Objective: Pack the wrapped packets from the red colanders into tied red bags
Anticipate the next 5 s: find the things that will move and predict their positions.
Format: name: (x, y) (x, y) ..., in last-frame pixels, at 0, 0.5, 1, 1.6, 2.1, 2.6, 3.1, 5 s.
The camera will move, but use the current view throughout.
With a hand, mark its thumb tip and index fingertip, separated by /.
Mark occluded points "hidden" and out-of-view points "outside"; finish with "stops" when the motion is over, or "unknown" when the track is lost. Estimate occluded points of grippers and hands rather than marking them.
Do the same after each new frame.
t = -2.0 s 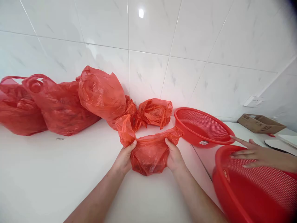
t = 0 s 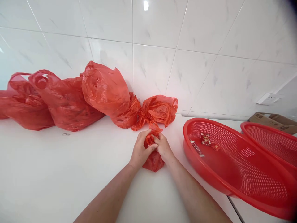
small red plastic bag: (153, 154) (152, 155) (153, 156) (158, 156) (157, 161) (143, 158) (77, 144) (77, 144)
small red plastic bag: (141, 118) (141, 118) (141, 118) (141, 118) (141, 118) (141, 118) (141, 118) (149, 135)
left hand: (155, 145)/(151, 133) (144, 136)/(144, 138) (152, 142)/(152, 142) (154, 159)/(147, 164) (153, 181)/(158, 144) (133, 164)/(139, 163) (118, 140)/(118, 128) (137, 137)/(137, 133)
right hand: (151, 134)/(151, 134) (153, 143)/(151, 139) (153, 142)/(149, 138) (160, 139)/(157, 139) (163, 134)/(161, 133) (162, 137)/(160, 135) (161, 137)/(158, 137) (163, 140)/(168, 137)

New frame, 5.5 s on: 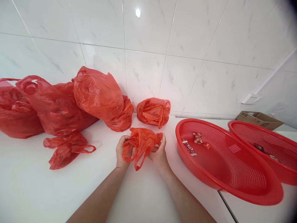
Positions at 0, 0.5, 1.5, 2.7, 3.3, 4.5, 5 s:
small red plastic bag: (142, 144) (145, 137) (141, 158) (146, 154) (147, 158) (149, 155) (150, 155)
left hand: (133, 142)/(131, 139) (122, 138)/(120, 134) unknown

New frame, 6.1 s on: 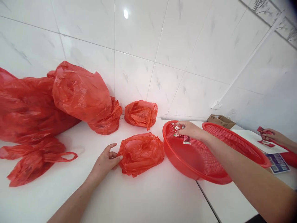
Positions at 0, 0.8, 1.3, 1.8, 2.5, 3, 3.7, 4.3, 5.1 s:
small red plastic bag: (141, 153) (140, 153) (141, 153) (140, 153) (139, 153) (132, 151) (134, 149) (141, 138) (135, 143)
bunch of red and white wrapped packets: (180, 131) (137, 149) (137, 149) (137, 149) (137, 149) (137, 149) (137, 147) (148, 138) (139, 150)
left hand: (123, 154)/(117, 144) (122, 155)/(119, 145) (123, 154)/(118, 144) (124, 154)/(119, 145) (121, 155)/(118, 145) (110, 147)/(105, 142) (115, 150)/(109, 138) (125, 124)/(121, 114) (101, 123)/(110, 109)
right hand: (177, 135)/(174, 131) (156, 129)/(155, 131) unknown

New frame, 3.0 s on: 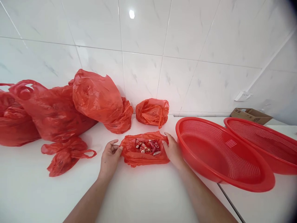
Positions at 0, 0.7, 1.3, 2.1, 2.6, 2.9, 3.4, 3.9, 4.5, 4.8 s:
small red plastic bag: (145, 149) (146, 148) (153, 137) (146, 142) (150, 143) (146, 143) (148, 144) (148, 147) (152, 155) (149, 159)
bunch of red and white wrapped packets: (147, 147) (148, 146) (159, 137) (150, 150) hidden hidden hidden hidden hidden hidden
left hand: (123, 146)/(119, 141) (128, 148)/(122, 137) (135, 123)/(131, 113) (113, 123)/(120, 109) (104, 122)/(99, 110) (125, 158)/(124, 139) (136, 141)/(138, 140) (137, 145)/(138, 137) (136, 144)/(139, 144) (135, 145)/(142, 141)
right hand: (165, 141)/(164, 134) (165, 144)/(163, 136) (173, 136)/(171, 134) (173, 125)/(172, 128) (176, 136)/(183, 121) (156, 158)/(162, 136) (160, 141)/(158, 145) (159, 149)/(155, 137) (166, 142)/(166, 142) (160, 144)/(161, 148)

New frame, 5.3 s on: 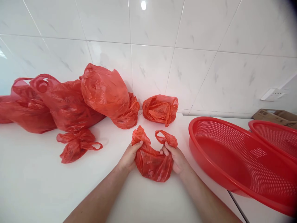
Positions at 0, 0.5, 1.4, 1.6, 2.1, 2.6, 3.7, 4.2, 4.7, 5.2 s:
small red plastic bag: (154, 160) (153, 165) (158, 172) (159, 172) (158, 171) (157, 170) (159, 165) (155, 155) (155, 155) (154, 158)
left hand: (143, 141)/(146, 142) (143, 142)/(136, 150) (163, 164)/(157, 139) (164, 163)/(155, 136) (147, 141)/(153, 141) (146, 140)/(151, 144) (151, 145)/(156, 145) (130, 135)/(134, 138) (134, 141)/(137, 133) (153, 160)/(158, 154)
right hand: (166, 142)/(169, 154) (170, 140)/(168, 144) (159, 143)/(159, 148) (159, 143)/(159, 149) (160, 147)/(158, 146) (159, 152)/(156, 146) (169, 143)/(164, 140) (175, 144)/(171, 139) (175, 143)/(172, 141) (172, 145)/(170, 144)

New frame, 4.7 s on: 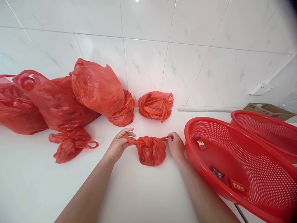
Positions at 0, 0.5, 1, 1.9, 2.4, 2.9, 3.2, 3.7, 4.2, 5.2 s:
small red plastic bag: (151, 151) (150, 153) (90, 134) (87, 141) stops
small red plastic bag: (157, 107) (157, 107) (157, 107) (157, 107) (145, 126) (144, 138) (139, 140) (140, 137) (143, 138) (142, 140)
left hand: (130, 138)/(133, 129) (149, 156)/(154, 149) (95, 132)/(88, 127) (134, 141)/(139, 135) (138, 143)/(132, 124) (142, 141)/(143, 139) (137, 137)/(140, 137) (121, 132)/(120, 134) (117, 136)/(109, 124) (117, 130)/(117, 135)
right hand: (170, 138)/(168, 137) (167, 140)/(165, 140) (167, 139)/(165, 136) (157, 130)/(156, 118) (143, 157)/(134, 151) (139, 165)/(132, 154) (154, 143)/(160, 129) (163, 140)/(162, 135) (168, 134)/(168, 134) (154, 146)/(154, 141)

